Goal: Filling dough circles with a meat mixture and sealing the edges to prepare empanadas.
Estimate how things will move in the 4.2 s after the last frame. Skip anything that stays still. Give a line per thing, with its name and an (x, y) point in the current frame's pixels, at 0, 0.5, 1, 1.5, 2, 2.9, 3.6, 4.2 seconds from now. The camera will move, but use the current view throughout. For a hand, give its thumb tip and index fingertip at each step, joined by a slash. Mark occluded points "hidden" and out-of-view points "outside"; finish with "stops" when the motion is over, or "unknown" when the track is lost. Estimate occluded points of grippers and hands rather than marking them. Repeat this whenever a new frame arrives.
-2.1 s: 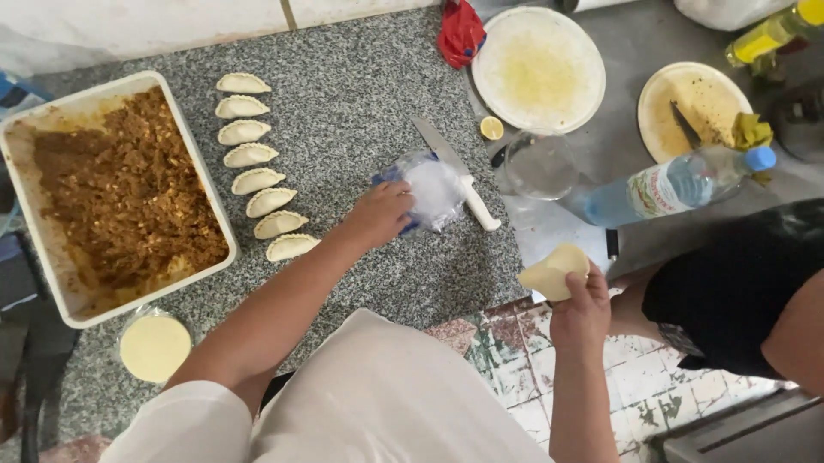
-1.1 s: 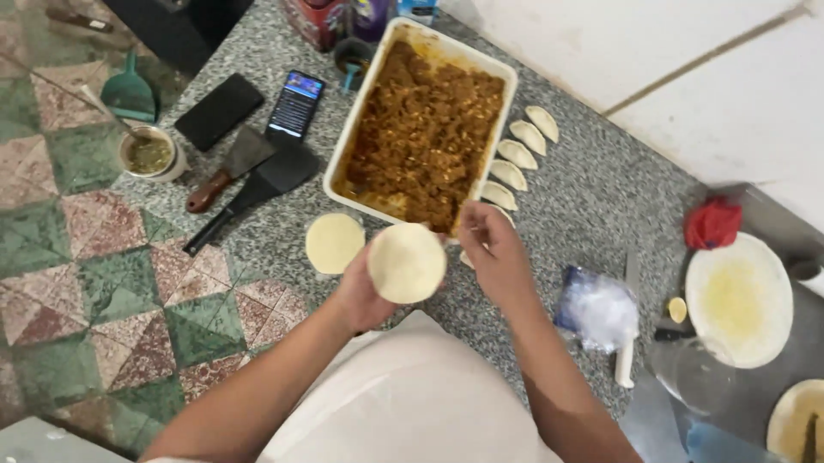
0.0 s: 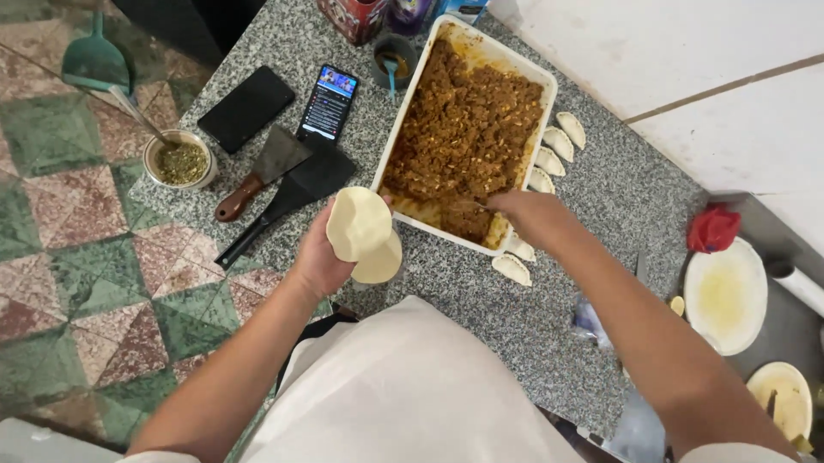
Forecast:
dough circle folded into an empanada: (359, 223) (380, 221) (393, 196) (426, 168) (433, 169) (422, 161) (431, 174) (436, 178)
metal spoon: (482, 206) (476, 228) (462, 202) (443, 194) (453, 194) (457, 196) (465, 190) (464, 202)
left hand: (332, 195)/(373, 192) (357, 200)/(384, 201) (370, 173)/(396, 173) (397, 146)/(427, 143) (404, 143)/(439, 140) (390, 140)/(429, 132) (403, 147)/(445, 146) (413, 147)/(452, 151)
right hand: (511, 219)/(493, 212) (493, 234)/(479, 231) (482, 222)/(468, 207) (449, 227)/(442, 203) (469, 223)/(456, 202) (480, 243)/(469, 218) (477, 226)/(467, 201) (482, 226)/(468, 205)

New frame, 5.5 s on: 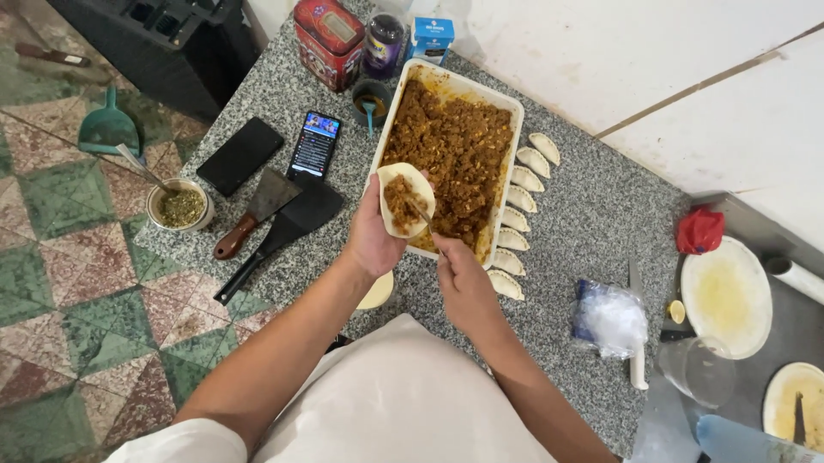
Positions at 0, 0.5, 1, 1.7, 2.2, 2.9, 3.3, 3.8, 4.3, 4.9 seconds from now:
dough circle folded into an empanada: (406, 199) (407, 200) (406, 202) (389, 193) (348, 203) (359, 212) (387, 227) (419, 245) (440, 249) (457, 257)
metal spoon: (426, 221) (423, 223) (427, 213) (438, 224) (428, 207) (464, 234) (441, 237) (488, 250) stops
left hand: (371, 176)/(413, 169) (374, 175)/(418, 170) (378, 177)/(419, 174) (359, 171)/(397, 163) (313, 183)/(349, 172) (327, 190)/(365, 182) (361, 198)/(403, 192) (404, 216)/(402, 214) (426, 234)/(429, 224) (445, 269)/(456, 239)
right hand: (443, 255)/(434, 230) (443, 262)/(433, 238) (452, 245)/(436, 224) (460, 257)/(448, 239) (462, 232)/(435, 216) (482, 249)/(471, 236) (440, 236)/(440, 227) (445, 242)/(438, 248) (441, 259)/(453, 249) (446, 257)/(450, 251)

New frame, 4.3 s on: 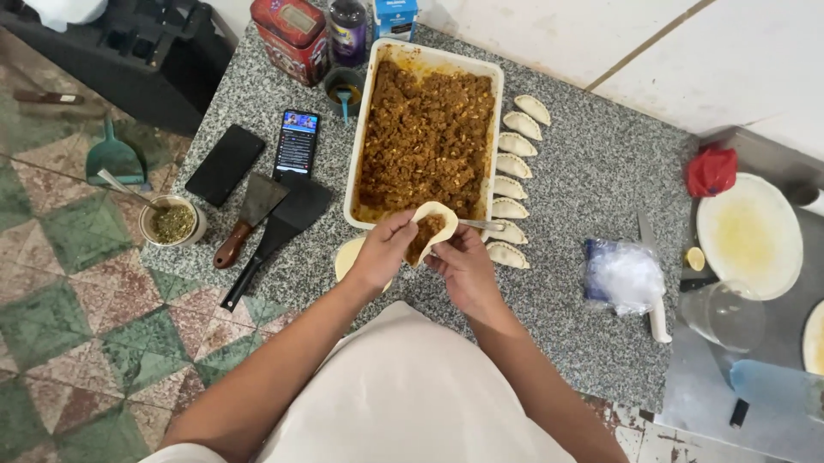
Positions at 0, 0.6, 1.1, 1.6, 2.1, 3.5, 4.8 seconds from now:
dough circle folded into an empanada: (430, 230) (448, 236) (371, 231) (353, 233) (355, 233) (373, 233) (386, 235)
metal spoon: (474, 224) (474, 224) (474, 224) (445, 203) (433, 212) (420, 237) (452, 214)
left hand: (412, 218)/(416, 207) (437, 250)/(445, 218) (356, 248)/(366, 217) (338, 248)/(347, 219) (339, 245)/(354, 217) (377, 246)/(376, 219) (392, 232)/(392, 221)
right hand: (432, 241)/(443, 228) (437, 238)/(441, 231) (488, 228)/(514, 210) (474, 210)/(464, 204) (485, 220)/(472, 213) (461, 248)/(447, 239) (394, 241)/(396, 222)

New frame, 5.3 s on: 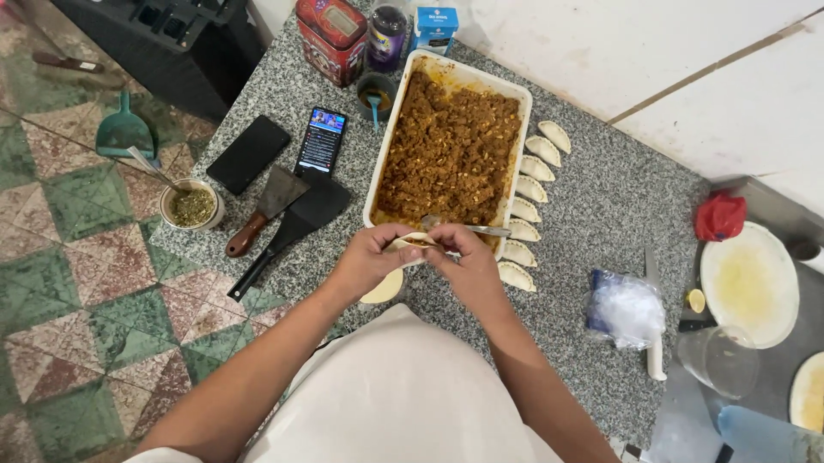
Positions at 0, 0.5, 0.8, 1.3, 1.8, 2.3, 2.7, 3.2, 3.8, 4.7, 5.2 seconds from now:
dough circle folded into an empanada: (415, 243) (423, 256) (434, 259) (453, 274) (493, 289) (526, 325) (556, 328) (582, 344) (594, 343) (571, 352) (565, 354)
left hand: (427, 249)/(426, 235) (427, 243)/(433, 242) (428, 241)/(438, 233) (456, 254)/(460, 254) (488, 280)/(484, 272) (522, 308)/(522, 303) (559, 304)/(557, 295) (582, 318)/(592, 301) (615, 340)/(592, 290) (585, 339)/(576, 336) (580, 329)/(569, 327)
right hand: (424, 248)/(427, 237) (430, 257)/(438, 252) (443, 264)/(446, 255) (467, 263)/(464, 265) (505, 283)/(496, 285) (535, 314)/(526, 318) (564, 313)/(549, 310) (593, 326)/(579, 327) (619, 323)/(604, 321) (592, 337)/(589, 329) (584, 337)/(582, 328)

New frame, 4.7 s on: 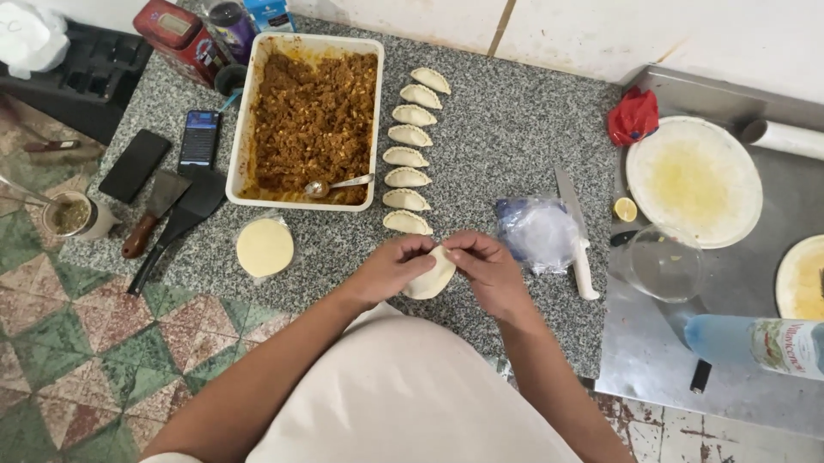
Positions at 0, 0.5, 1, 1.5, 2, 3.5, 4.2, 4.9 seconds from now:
dough circle folded into an empanada: (431, 273) (427, 276) (424, 270) (421, 268) (424, 273) (433, 256) (422, 243) (416, 234)
left hand: (439, 255)/(442, 257) (433, 246)/(435, 251) (423, 238)/(430, 242) (419, 237)/(427, 241) (420, 248)/(434, 242) (445, 275)/(433, 237) (437, 258)/(420, 227) (430, 259)/(410, 225)
right hand: (447, 252)/(445, 245) (440, 254)/(439, 246) (434, 253)/(437, 248) (429, 255)/(432, 250) (434, 256)/(442, 243) (444, 253)/(454, 240) (438, 252)/(442, 249) (437, 247)/(444, 244)

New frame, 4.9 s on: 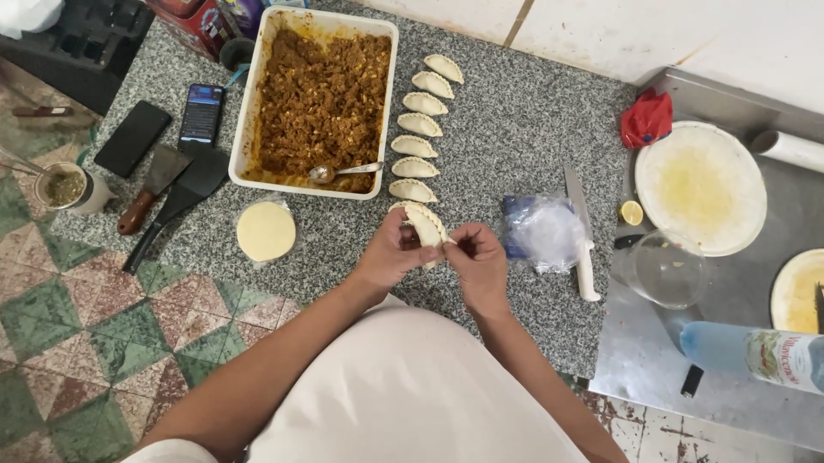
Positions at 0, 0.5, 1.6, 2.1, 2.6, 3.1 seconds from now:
dough circle folded into an empanada: (424, 226) (423, 224) (417, 217) (415, 214) (429, 240) (437, 251)
left hand: (436, 252)/(417, 217) (440, 253)/(418, 213) (428, 245)/(406, 205) (424, 221)/(409, 202) (436, 248)/(428, 221) (431, 257)/(429, 224)
right hand: (443, 241)/(451, 238) (440, 241)/(449, 239) (432, 243)/(442, 242) (436, 241)/(440, 235) (441, 253)/(449, 228) (443, 259)/(447, 232)

